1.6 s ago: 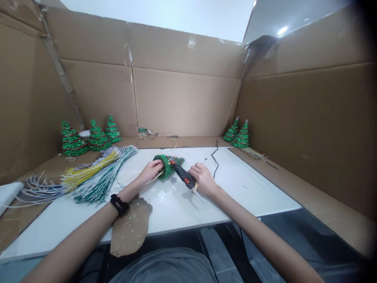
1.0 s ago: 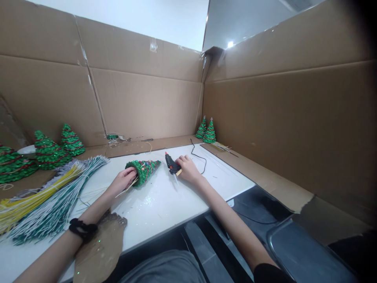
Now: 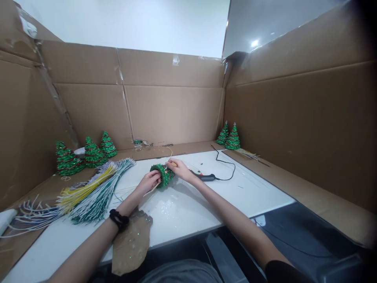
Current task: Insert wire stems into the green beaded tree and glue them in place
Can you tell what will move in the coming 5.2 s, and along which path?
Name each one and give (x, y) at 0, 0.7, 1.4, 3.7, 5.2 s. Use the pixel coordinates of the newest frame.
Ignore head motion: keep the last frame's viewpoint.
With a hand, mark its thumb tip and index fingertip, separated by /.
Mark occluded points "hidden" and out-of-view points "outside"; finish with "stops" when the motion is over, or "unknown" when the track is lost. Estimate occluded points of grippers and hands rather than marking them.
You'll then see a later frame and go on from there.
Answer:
green beaded tree with wire stems: (163, 175) (163, 177) (162, 177) (161, 183) (161, 185)
small tan-handled craft tool: (174, 165) (172, 169) (170, 174) (170, 172) (167, 174)
left hand: (163, 174)/(162, 177) (164, 174)/(164, 176) (164, 175)/(164, 176) (160, 181)/(162, 181) (159, 181)/(163, 182)
right hand: (166, 162)/(171, 168) (165, 166)/(168, 171) (165, 168)/(166, 172) (160, 172)/(159, 172) (157, 176)/(162, 173)

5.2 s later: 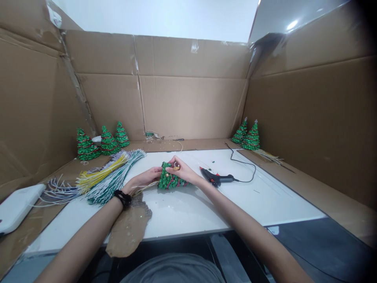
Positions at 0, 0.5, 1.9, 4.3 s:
small tan-handled craft tool: (176, 167) (177, 168) (176, 168) (193, 178)
right hand: (166, 168)/(171, 166) (166, 168)/(171, 165) (166, 168)/(171, 165) (179, 167)/(183, 179)

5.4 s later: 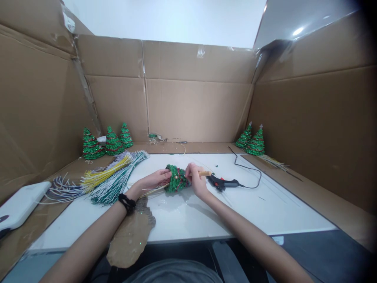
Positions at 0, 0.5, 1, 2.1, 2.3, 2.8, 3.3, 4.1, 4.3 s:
small tan-handled craft tool: (203, 173) (199, 163) (197, 160) (197, 160) (197, 160) (197, 163) (196, 165) (208, 157) (212, 155)
right hand: (192, 162)/(187, 179) (187, 154)/(186, 172) (184, 153)/(184, 169) (184, 153)/(185, 170) (183, 154)/(186, 171) (184, 154)/(186, 171) (183, 156)/(186, 172) (197, 147)/(192, 164) (203, 145)/(196, 161)

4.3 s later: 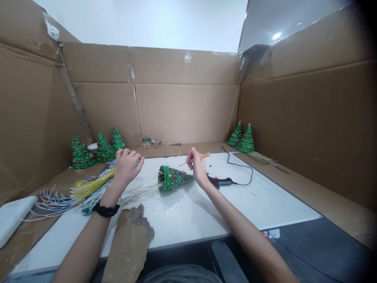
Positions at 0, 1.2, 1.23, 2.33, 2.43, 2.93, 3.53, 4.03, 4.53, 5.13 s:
small tan-handled craft tool: (203, 156) (188, 166) (188, 166) (186, 172) (186, 171) (185, 172) hidden hidden hidden hidden
left hand: (144, 158)/(141, 161) (165, 166)/(167, 163) (165, 166)/(167, 164) (165, 167)/(168, 162) (161, 163)/(166, 163) (162, 164)/(167, 168) (163, 165)/(167, 168) stops
right hand: (193, 147)/(188, 163) (176, 168)/(179, 165) (176, 169)/(179, 165) (183, 175)/(184, 175) (184, 175)/(186, 173) (183, 176)/(186, 174) (181, 170)/(183, 175) stops

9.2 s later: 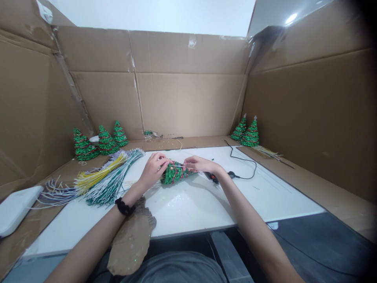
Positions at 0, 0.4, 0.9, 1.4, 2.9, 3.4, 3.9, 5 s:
small tan-handled craft tool: (183, 167) (181, 167) (181, 167) (180, 168) hidden (203, 146) hidden hidden
left hand: (168, 162)/(172, 164) (167, 162)/(172, 164) (168, 162)/(172, 163) (168, 162)/(172, 163) (162, 159)/(163, 164) (158, 155)/(160, 159) (153, 154)/(153, 153) (157, 157)/(161, 156)
right hand: (185, 168)/(186, 172) (184, 171)/(186, 170) (186, 169)/(186, 170) (185, 169)/(185, 172) (184, 154)/(176, 158) (206, 152)/(203, 152) (209, 164)/(208, 161) (206, 163)/(206, 162)

